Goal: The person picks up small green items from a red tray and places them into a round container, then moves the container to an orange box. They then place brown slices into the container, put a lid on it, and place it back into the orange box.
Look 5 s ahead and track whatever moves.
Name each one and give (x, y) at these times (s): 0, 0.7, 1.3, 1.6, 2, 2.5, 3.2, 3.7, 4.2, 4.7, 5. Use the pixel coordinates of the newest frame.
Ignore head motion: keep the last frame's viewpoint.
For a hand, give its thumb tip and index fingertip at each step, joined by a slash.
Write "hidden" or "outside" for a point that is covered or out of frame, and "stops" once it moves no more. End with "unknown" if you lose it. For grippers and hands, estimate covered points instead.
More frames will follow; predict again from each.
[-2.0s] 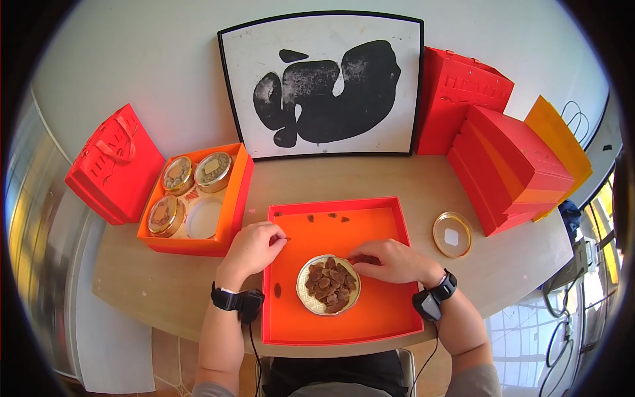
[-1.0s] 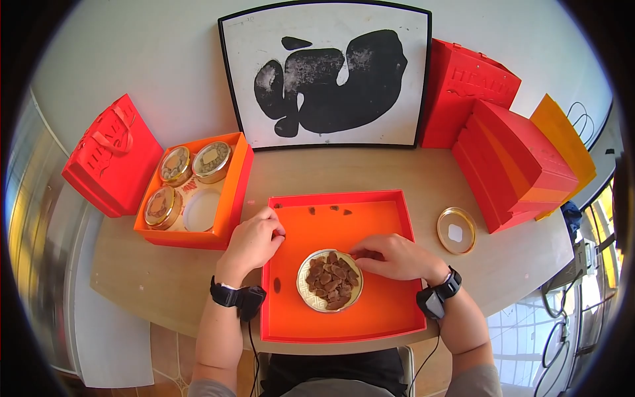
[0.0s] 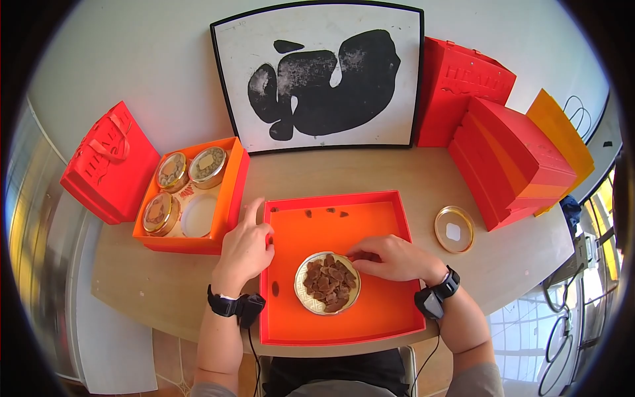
brown slice: (275, 288) (275, 288) (275, 288) (276, 289) (276, 288) (294, 259) (311, 256) (303, 250) (316, 269) hidden hidden
left hand: (267, 246)/(266, 237) (306, 258)/(306, 254) (265, 282)/(265, 275) (269, 290)/(267, 280) (272, 292)/(267, 281) (288, 264)/(285, 261) (302, 257)/(305, 251) (298, 252)/(293, 254) (312, 274)/(314, 269) (300, 241)/(301, 238) (296, 235)/(300, 238)

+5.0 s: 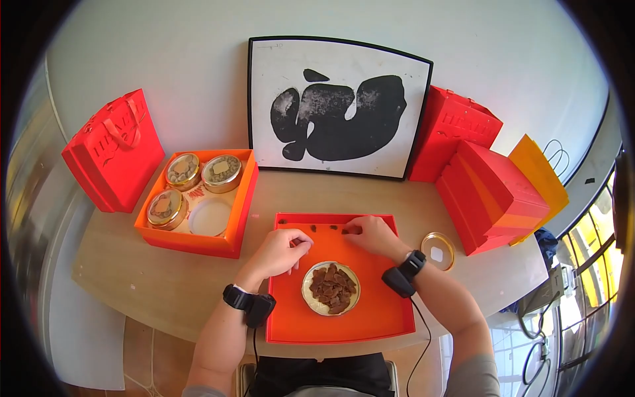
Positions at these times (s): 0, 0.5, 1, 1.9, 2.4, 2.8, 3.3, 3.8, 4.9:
brown slice: (333, 227) (333, 227) (334, 231) (337, 234) (335, 245) hidden hidden hidden hidden
left hand: (307, 244)/(309, 247) (307, 245)/(308, 248) (303, 237)/(307, 241) (297, 229)/(302, 230) (296, 229)/(302, 229) (281, 210)/(290, 218) (275, 207)/(282, 229) (258, 198)/(263, 232) (266, 201)/(268, 232)
right hand: (348, 236)/(347, 229) (344, 239)/(347, 236) (340, 237)/(337, 228) (338, 239)/(339, 231) (336, 246)/(340, 243) (322, 238)/(317, 229) (317, 239)/(319, 235) (318, 251)/(313, 248) (347, 260)/(349, 252)

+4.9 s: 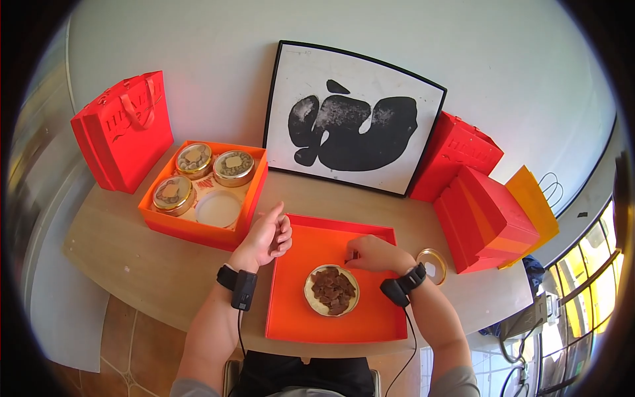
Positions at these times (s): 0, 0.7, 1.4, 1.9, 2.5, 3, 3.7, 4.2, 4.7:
round gold-rimmed container: (331, 290) (331, 292) (341, 296) (344, 291) (347, 290) (347, 289) (344, 271) stops
left hand: (278, 200)/(278, 230) (336, 278)/(321, 261) (334, 284)/(333, 268) (335, 282)/(335, 263) (335, 289)/(342, 274) (335, 272)/(342, 265) (326, 262)/(331, 253) (332, 275)/(336, 269) (331, 251)/(329, 252)
right hand: (348, 265)/(350, 258) (357, 276)/(351, 266) (355, 285)/(350, 277) (361, 268)/(355, 263) (356, 283)/(351, 272) (357, 277)/(353, 271) (360, 267)/(362, 264) (364, 259)/(364, 258) (368, 258)/(367, 255)

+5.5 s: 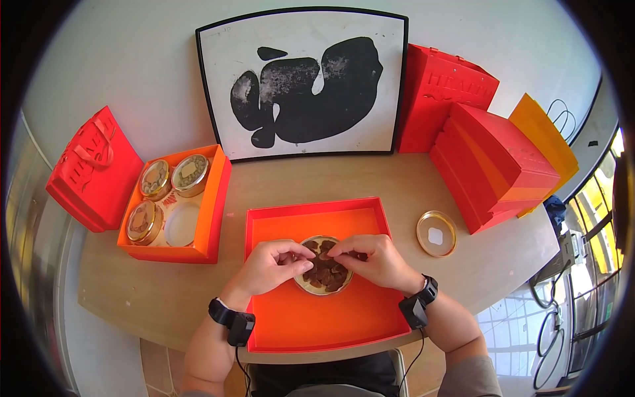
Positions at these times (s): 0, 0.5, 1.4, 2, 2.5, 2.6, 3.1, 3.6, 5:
left hand: (309, 264)/(312, 255) (310, 269)/(313, 264) (308, 265)/(312, 260) (306, 274)/(309, 273) (304, 255)/(311, 249) (307, 257)/(312, 250) (304, 253)/(309, 248) (304, 251)/(308, 250) (305, 253)/(312, 259)

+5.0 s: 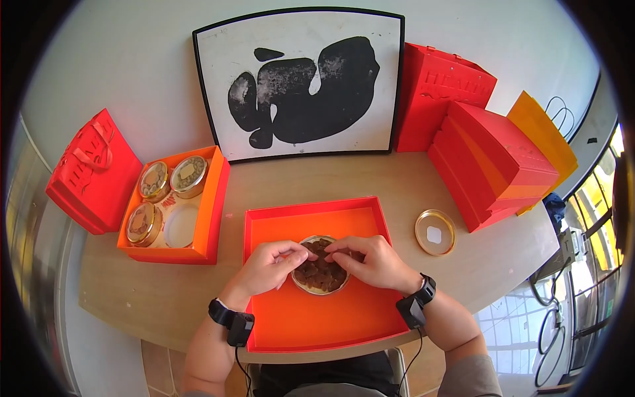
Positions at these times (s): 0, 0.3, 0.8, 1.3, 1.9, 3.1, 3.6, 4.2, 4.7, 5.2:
left hand: (303, 253)/(311, 259) (303, 253)/(309, 261) (300, 247)/(307, 252) (291, 236)/(297, 244) (298, 242)/(304, 254) (297, 243)/(309, 248) (297, 243)/(310, 251) (298, 244)/(312, 255) (305, 253)/(313, 261) (307, 260)/(311, 264)

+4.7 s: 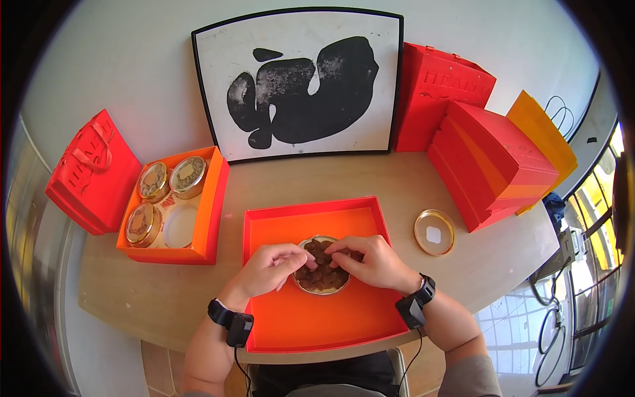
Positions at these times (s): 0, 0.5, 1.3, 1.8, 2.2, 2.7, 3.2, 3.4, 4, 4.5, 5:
clear gold-rimmed lid with label: (434, 233) (434, 233) (430, 235) (418, 218) (333, 245) (319, 260) (319, 263) (319, 263) (320, 263) (321, 265) (320, 259)
left hand: (303, 253)/(312, 261) (305, 261)/(310, 265) (287, 232)/(292, 251) (288, 234)/(294, 252) (286, 232)/(293, 249) (292, 237)/(296, 242) (295, 248)/(297, 242) (297, 251)/(297, 243) (299, 252)/(301, 241) (301, 250)/(299, 235) (314, 289)/(307, 232)
right hand: (338, 257)/(330, 251) (338, 255)/(331, 248) (415, 239)/(424, 198) (415, 239)/(420, 190) (343, 276)/(340, 210) (336, 295)/(342, 252) (337, 297)/(344, 265) (338, 297)/(343, 266) (336, 298)/(344, 266) (334, 299)/(327, 255) (331, 297)/(328, 245)

